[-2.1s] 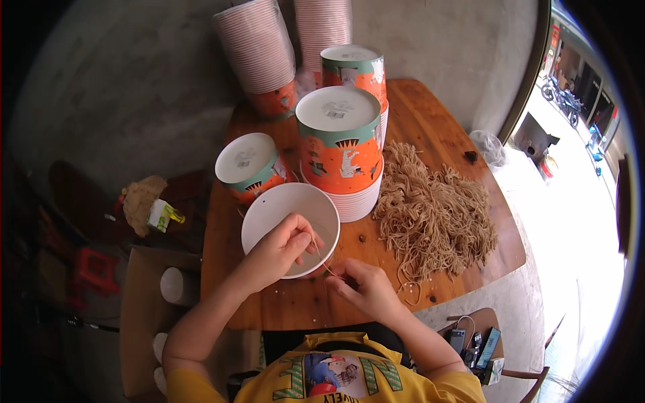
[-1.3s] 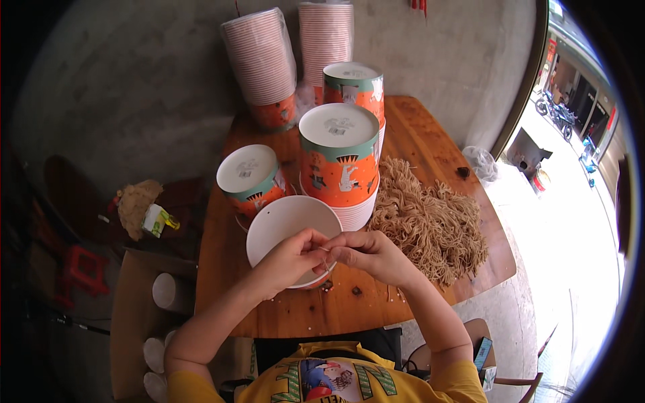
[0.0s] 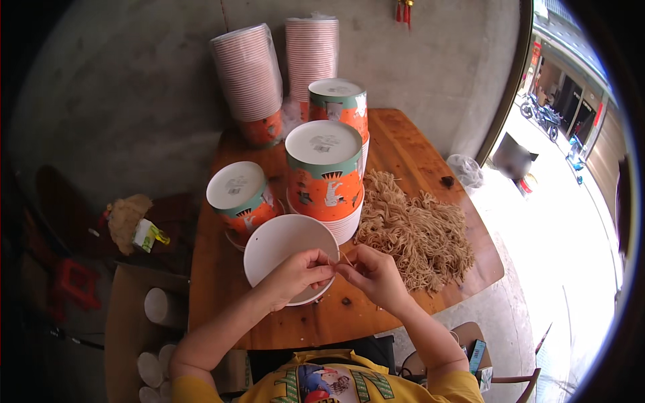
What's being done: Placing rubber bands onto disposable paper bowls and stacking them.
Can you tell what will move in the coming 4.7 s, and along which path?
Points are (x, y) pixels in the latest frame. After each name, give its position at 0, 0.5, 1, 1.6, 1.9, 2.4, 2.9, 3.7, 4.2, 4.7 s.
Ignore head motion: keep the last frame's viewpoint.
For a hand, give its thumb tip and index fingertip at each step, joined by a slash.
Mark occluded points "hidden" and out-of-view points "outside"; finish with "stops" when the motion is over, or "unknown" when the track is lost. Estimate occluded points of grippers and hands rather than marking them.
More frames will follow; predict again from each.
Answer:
piece of tan twine: (341, 260) (330, 278) (335, 274) (338, 268) (339, 269) stops
right hand: (338, 271)/(341, 265) (329, 285)/(335, 278) (339, 281)/(338, 276) (336, 276)/(342, 268) (337, 274)/(342, 268) (338, 276)/(343, 268) (341, 278)/(345, 272) (337, 283)/(343, 278) (338, 277)/(344, 275) (338, 276)/(344, 275)

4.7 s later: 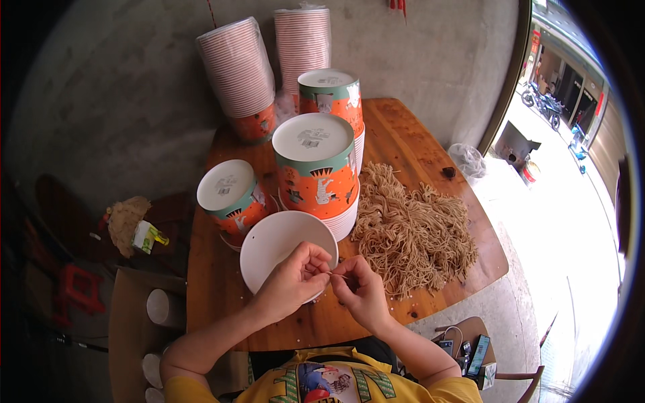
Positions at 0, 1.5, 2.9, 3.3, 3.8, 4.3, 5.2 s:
orange and teal paper bowl with white interior: (288, 257) (288, 257) (290, 259) (295, 265) (304, 261) (296, 259) (266, 278)
piece of tan twine: (333, 274) (335, 274) (334, 288) (305, 291) (303, 276) (315, 270) (307, 258)
left hand: (326, 277)/(326, 260) (328, 275)/(326, 263) (326, 303)/(311, 288) (309, 306)/(295, 300) (300, 305)/(294, 303) (280, 306)/(284, 300) (222, 282)/(222, 283)
right hand: (332, 277)/(339, 275) (345, 271)/(342, 270) (349, 287)/(351, 280) (314, 284)/(313, 279) (314, 268)/(317, 263) (327, 251)/(321, 252) (408, 208)/(404, 212)

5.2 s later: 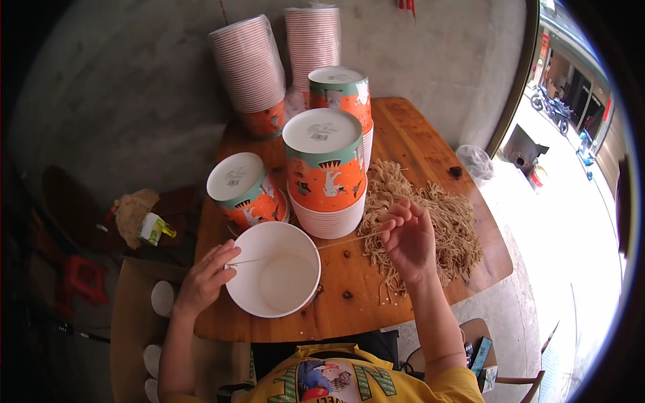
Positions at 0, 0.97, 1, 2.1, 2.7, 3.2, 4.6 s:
orange and teal paper bowl with white interior: (273, 269) (268, 266) (267, 266) (259, 263) (258, 264) (259, 265) (277, 267)
piece of tan twine: (314, 249) (312, 260) (309, 258) (288, 241) (286, 241) (300, 249) (304, 254)
left hand: (229, 271)/(229, 272) (299, 301)/(300, 274) (294, 299)/(296, 271) (283, 289)/(283, 283) (277, 291)/(283, 268) (288, 283)/(294, 271) (313, 258)/(316, 257)
right hand: (415, 203)/(411, 207) (328, 285)/(332, 284) (324, 286)/(327, 284) (295, 287)/(295, 288) (298, 277)/(304, 276) (304, 281)/(310, 278) (336, 254)/(314, 247)

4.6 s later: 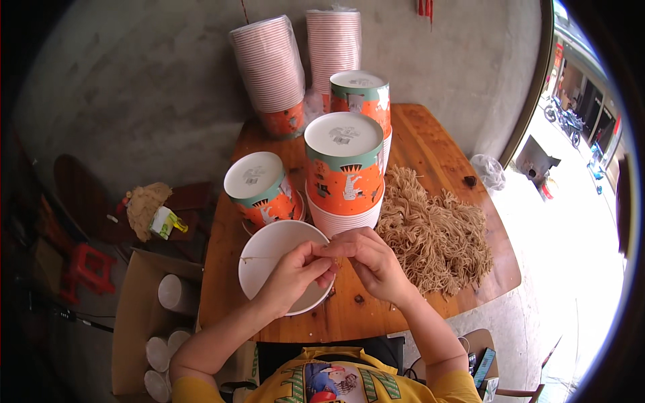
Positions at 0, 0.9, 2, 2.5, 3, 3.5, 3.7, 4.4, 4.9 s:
piece of tan twine: (321, 256) (339, 257) (343, 254) (341, 265) (339, 268) (337, 279) (339, 273) (296, 252) (343, 276)
left hand: (328, 261)/(331, 260) (339, 261)/(343, 265) (340, 265)/(333, 252) (339, 272)/(336, 258) (336, 276)/(331, 260) (335, 281)/(332, 265) (335, 280)/(331, 264) (340, 274)/(346, 256) (340, 280)/(347, 251)
right hand: (352, 257)/(331, 250) (352, 256)/(343, 241) (357, 267)/(342, 256) (351, 276)/(348, 262) (347, 279)/(349, 272) (359, 271)/(357, 263) (346, 282)/(346, 272) (350, 274)/(354, 268) (354, 277)/(356, 274)

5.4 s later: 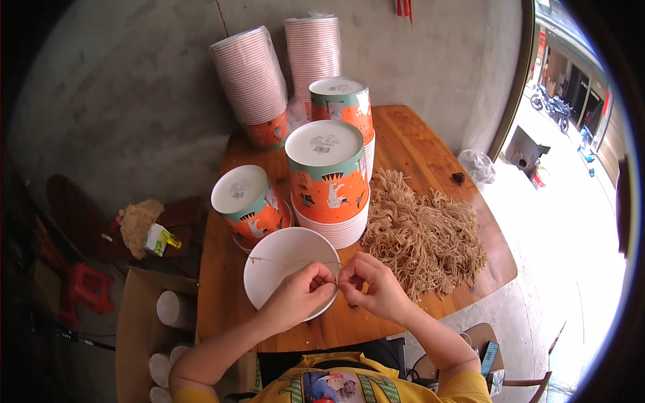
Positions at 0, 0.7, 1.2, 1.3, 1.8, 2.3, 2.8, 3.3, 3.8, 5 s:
piece of tan twine: (326, 264) (331, 264) (325, 263) (325, 263) (329, 265) (332, 267) (333, 276) (331, 272) (332, 276) (335, 288)
left hand: (332, 288)/(330, 282) (331, 290)/(330, 280) (334, 292)/(332, 283) (335, 291)/(332, 284) (332, 289)/(331, 285) (331, 287)/(323, 277) (329, 286)/(320, 270) (331, 288)/(320, 272) (332, 290)/(320, 275) (330, 292)/(318, 277)

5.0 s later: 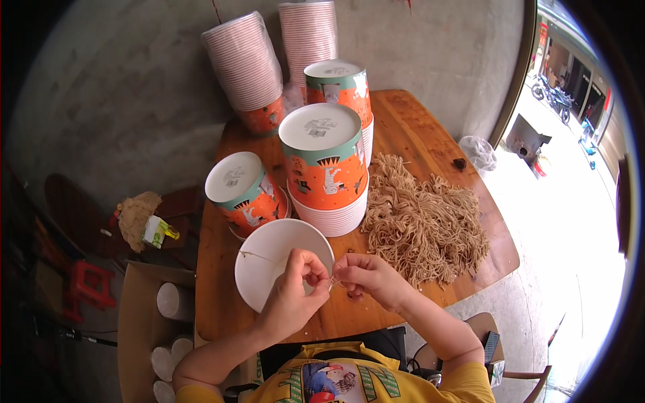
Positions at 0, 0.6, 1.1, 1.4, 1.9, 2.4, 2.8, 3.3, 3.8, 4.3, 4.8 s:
orange and teal paper bowl with white interior: (284, 268) (284, 268) (284, 268) (284, 268) (284, 268) (284, 271) (287, 273) (264, 271) (263, 272) (247, 278) (203, 216)
piece of tan twine: (333, 278) (333, 276) (332, 273) (332, 272) (330, 269) (331, 285) (316, 278) (296, 260) (297, 258) (297, 262) hidden
left hand: (327, 282)/(315, 267) (327, 281)/(315, 266) (331, 285)/(323, 268) (323, 283)/(321, 267) (321, 284)/(318, 272) (321, 291)/(315, 279) (294, 322)/(292, 314) (289, 298)/(284, 300) (286, 298)/(282, 298) (270, 310)/(270, 306) (192, 168)/(199, 170)
right hand: (339, 274)/(337, 277) (338, 278)/(338, 274) (339, 275)/(339, 271) (344, 272)/(341, 270) (343, 280)/(344, 270) (346, 287)/(346, 277) (327, 277)/(323, 270) (302, 277)/(298, 271) (303, 273)/(301, 268) (311, 251)/(312, 246) (259, 221)/(266, 180)

